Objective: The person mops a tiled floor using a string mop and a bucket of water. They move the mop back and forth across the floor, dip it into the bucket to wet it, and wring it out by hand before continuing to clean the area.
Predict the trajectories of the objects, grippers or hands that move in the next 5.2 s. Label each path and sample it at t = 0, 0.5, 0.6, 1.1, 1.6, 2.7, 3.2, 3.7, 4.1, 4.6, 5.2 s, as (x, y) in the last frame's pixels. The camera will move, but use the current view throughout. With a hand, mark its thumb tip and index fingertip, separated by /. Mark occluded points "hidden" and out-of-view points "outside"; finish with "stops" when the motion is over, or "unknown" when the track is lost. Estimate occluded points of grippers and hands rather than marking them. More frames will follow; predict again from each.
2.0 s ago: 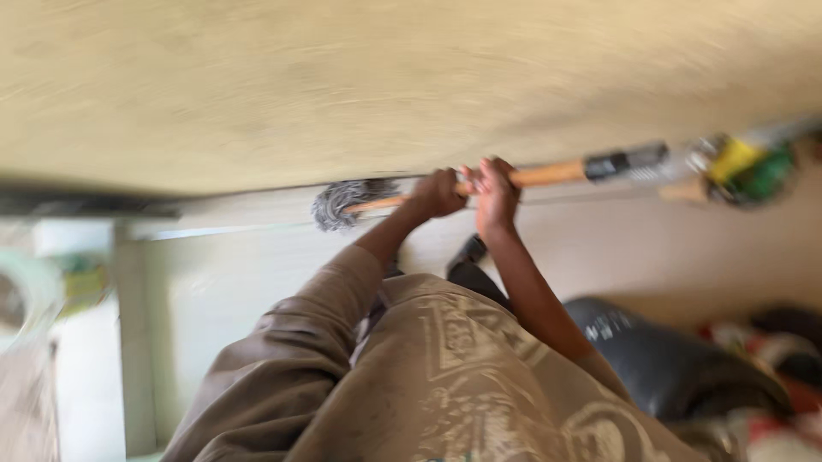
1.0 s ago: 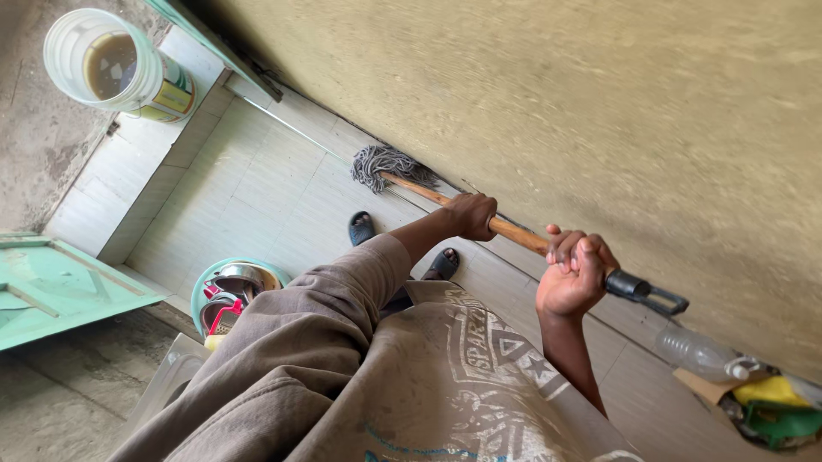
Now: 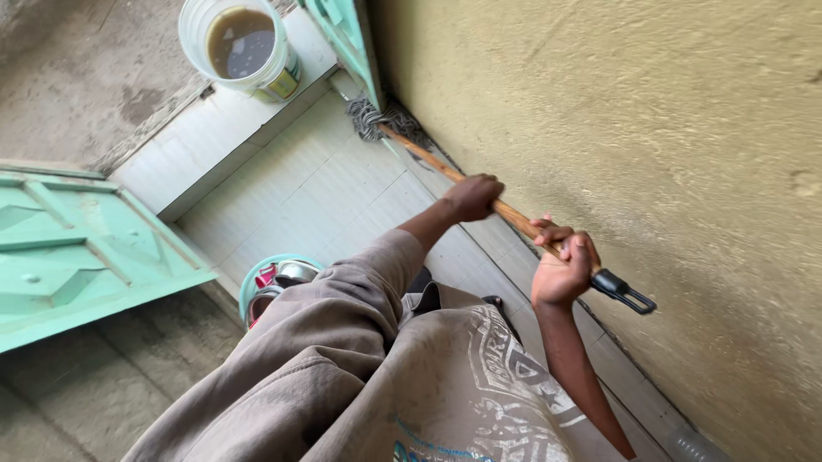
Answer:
string mop with wooden handle: (498, 207) (455, 200) (450, 204) (419, 194) (362, 132) (359, 196) (356, 187) (360, 239) (400, 306) (405, 289) (380, 268)
left hand: (494, 201)/(494, 199) (487, 240)/(483, 231) (478, 244)/(483, 231) (443, 236)/(446, 228) (404, 179)/(408, 168) (380, 201)/(372, 196) (379, 207)/(378, 202) (391, 244)/(398, 246) (412, 305)/(423, 310) (403, 299)/(416, 290) (394, 269)/(403, 266)
right hand: (577, 237)/(570, 253) (549, 273)/(544, 290) (533, 282)/(530, 298) (485, 272)/(478, 287) (425, 186)/(421, 207) (368, 202)/(368, 229) (330, 181)/(333, 205) (326, 260)/(325, 269) (396, 344)/(379, 343) (413, 319)/(392, 316) (354, 279)/(345, 298)

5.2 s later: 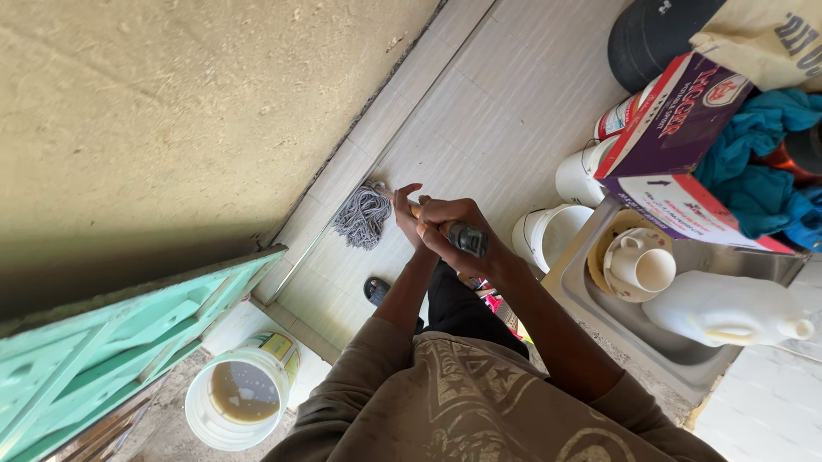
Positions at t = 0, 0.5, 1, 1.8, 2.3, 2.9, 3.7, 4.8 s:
string mop with wooden handle: (417, 210) (477, 141) (528, 92) (508, 199) (411, 289) (339, 344) (266, 450) outside
left hand: (423, 199)/(419, 190) (475, 145)/(464, 126) (520, 108)/(526, 100) (512, 208)/(509, 200) (430, 277)/(422, 264) (364, 314)/(364, 315) (254, 436)/(279, 428) outside
right hand: (421, 230)/(443, 236) (506, 155)/(515, 153) (543, 99)/(556, 103) (531, 199)/(524, 214) (402, 305)/(407, 326) (308, 367)/(331, 382) outside outside

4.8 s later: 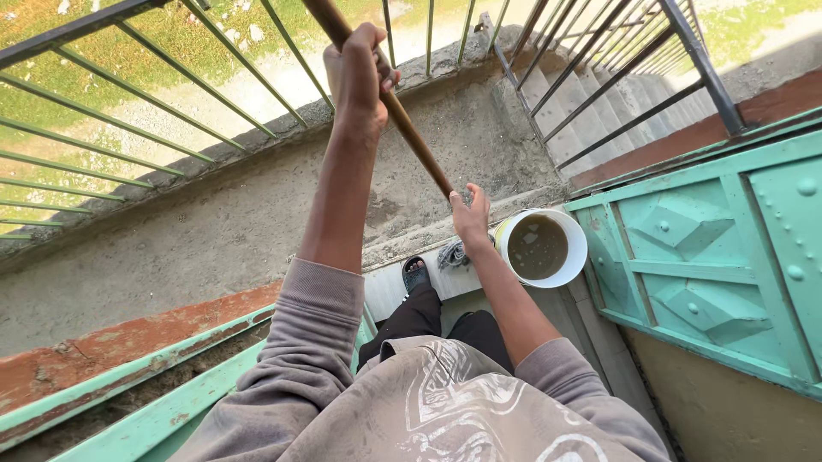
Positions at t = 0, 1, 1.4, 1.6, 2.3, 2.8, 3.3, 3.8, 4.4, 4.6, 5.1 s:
string mop with wooden handle: (411, 135) (391, 83) (428, 56) (445, 48) (482, 83) (517, 129) (562, 193) (602, 221) (706, 257) (735, 266) (767, 252)
left hand: (382, 32)/(371, 48) outside outside outside outside (574, 125)/(546, 132) (583, 209)/(563, 205) (582, 250)/(596, 243) (655, 264)/(684, 261) (682, 273)/(698, 256) (705, 271)/(741, 250)
right hand: (452, 192)/(466, 182) (456, 127)/(447, 130) (489, 115)/(482, 120) (495, 110)/(488, 113) (527, 176)/(520, 175) (526, 196)/(531, 197) (577, 245)/(586, 245) (618, 208)/(647, 162) (801, 231)/(795, 274) outside outside

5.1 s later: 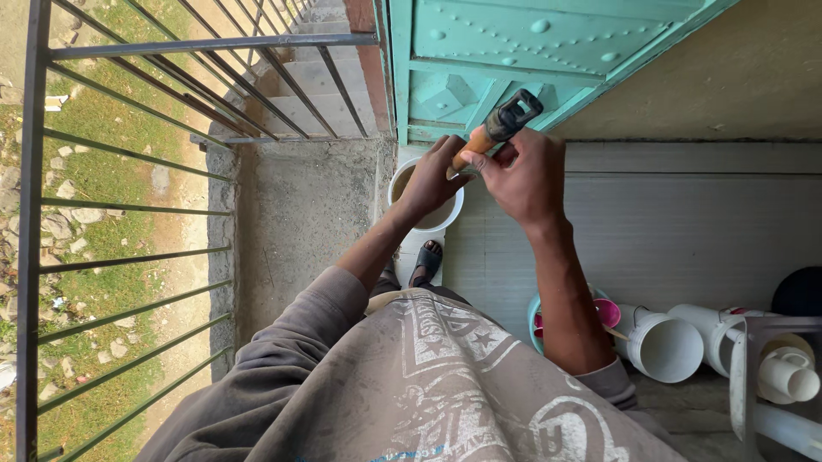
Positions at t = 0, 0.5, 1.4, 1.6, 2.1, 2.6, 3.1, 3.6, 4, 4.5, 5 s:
string mop with wooden handle: (465, 157) (465, 164) (460, 159) (460, 161) (430, 158) (408, 149) (386, 152) (352, 146) (307, 142) (264, 161) (263, 150)
left hand: (471, 179)/(464, 149) (456, 186)/(477, 161) (460, 189)/(460, 154) (455, 180)/(464, 161) (442, 170)/(436, 145) (412, 160)/(412, 138) (394, 164)/(389, 150) (364, 151)/(360, 139) (336, 158)/(334, 149) (298, 173)/(302, 170) (290, 167)/(298, 157)
right hand: (466, 154)/(481, 135) (457, 166)/(456, 147) (447, 158)/(461, 147) (435, 145)/(458, 148) (422, 153)/(440, 142) (408, 148)/(413, 126) (373, 159)/(385, 145) (374, 175)/(379, 157) (395, 210)/(399, 198) (354, 254)/(355, 247) (306, 229)/(309, 222)

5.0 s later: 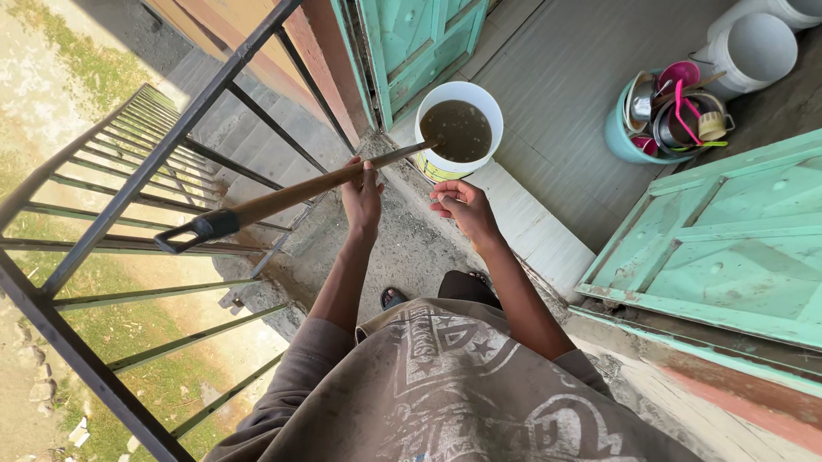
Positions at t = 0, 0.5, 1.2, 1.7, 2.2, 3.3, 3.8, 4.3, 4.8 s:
string mop with wooden handle: (327, 181) (319, 163) (376, 143) (394, 135) (389, 135) (339, 196) (294, 265) (333, 331) (341, 343)
white plastic bucket of murky water: (457, 131) (457, 131) (457, 131) (457, 131) (456, 138) (447, 134) (396, 191) (363, 248) (360, 258)
left hand: (367, 166)/(360, 159) (373, 152)/(363, 142) (398, 131)/(396, 128) (395, 133)/(397, 133) (395, 128)/(396, 129) (384, 142)/(387, 146) (319, 217)/(327, 217) (323, 306)/(326, 300) (328, 326)/(331, 318)
right hand: (443, 195)/(437, 190) (461, 187)/(453, 183) (499, 178)/(487, 186) (511, 135)/(491, 141) (500, 166)/(497, 172) (451, 133)/(459, 135) (401, 190)/(406, 182) (365, 250)/(364, 241) (368, 265)/(365, 259)

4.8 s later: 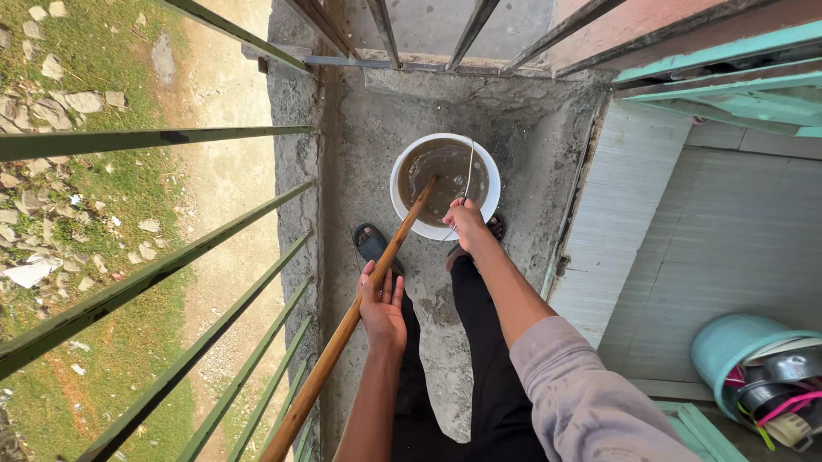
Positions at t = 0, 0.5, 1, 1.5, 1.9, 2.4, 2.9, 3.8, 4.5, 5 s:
string mop with wooden handle: (356, 311) (385, 297) (399, 290) (417, 236) (417, 230) (430, 213) (436, 214) (433, 218) (442, 206) (438, 213)
left hand: (362, 279)/(371, 264) (351, 316)/(373, 297) (385, 373)/(408, 374) (439, 182)/(441, 198) (433, 183)/(439, 191) (443, 159)/(448, 172) (436, 177)/(440, 179) (442, 180)/(422, 180) (446, 170)/(455, 178) (437, 175)/(435, 181)
right hand: (450, 218)/(454, 208) (455, 224)/(467, 209) (425, 227)/(418, 229) (407, 254)/(401, 256) (454, 204)/(449, 199) (453, 172)/(444, 173) (452, 169)/(449, 167) (463, 179)/(469, 171) (459, 173)/(453, 181) (453, 175)/(467, 168)

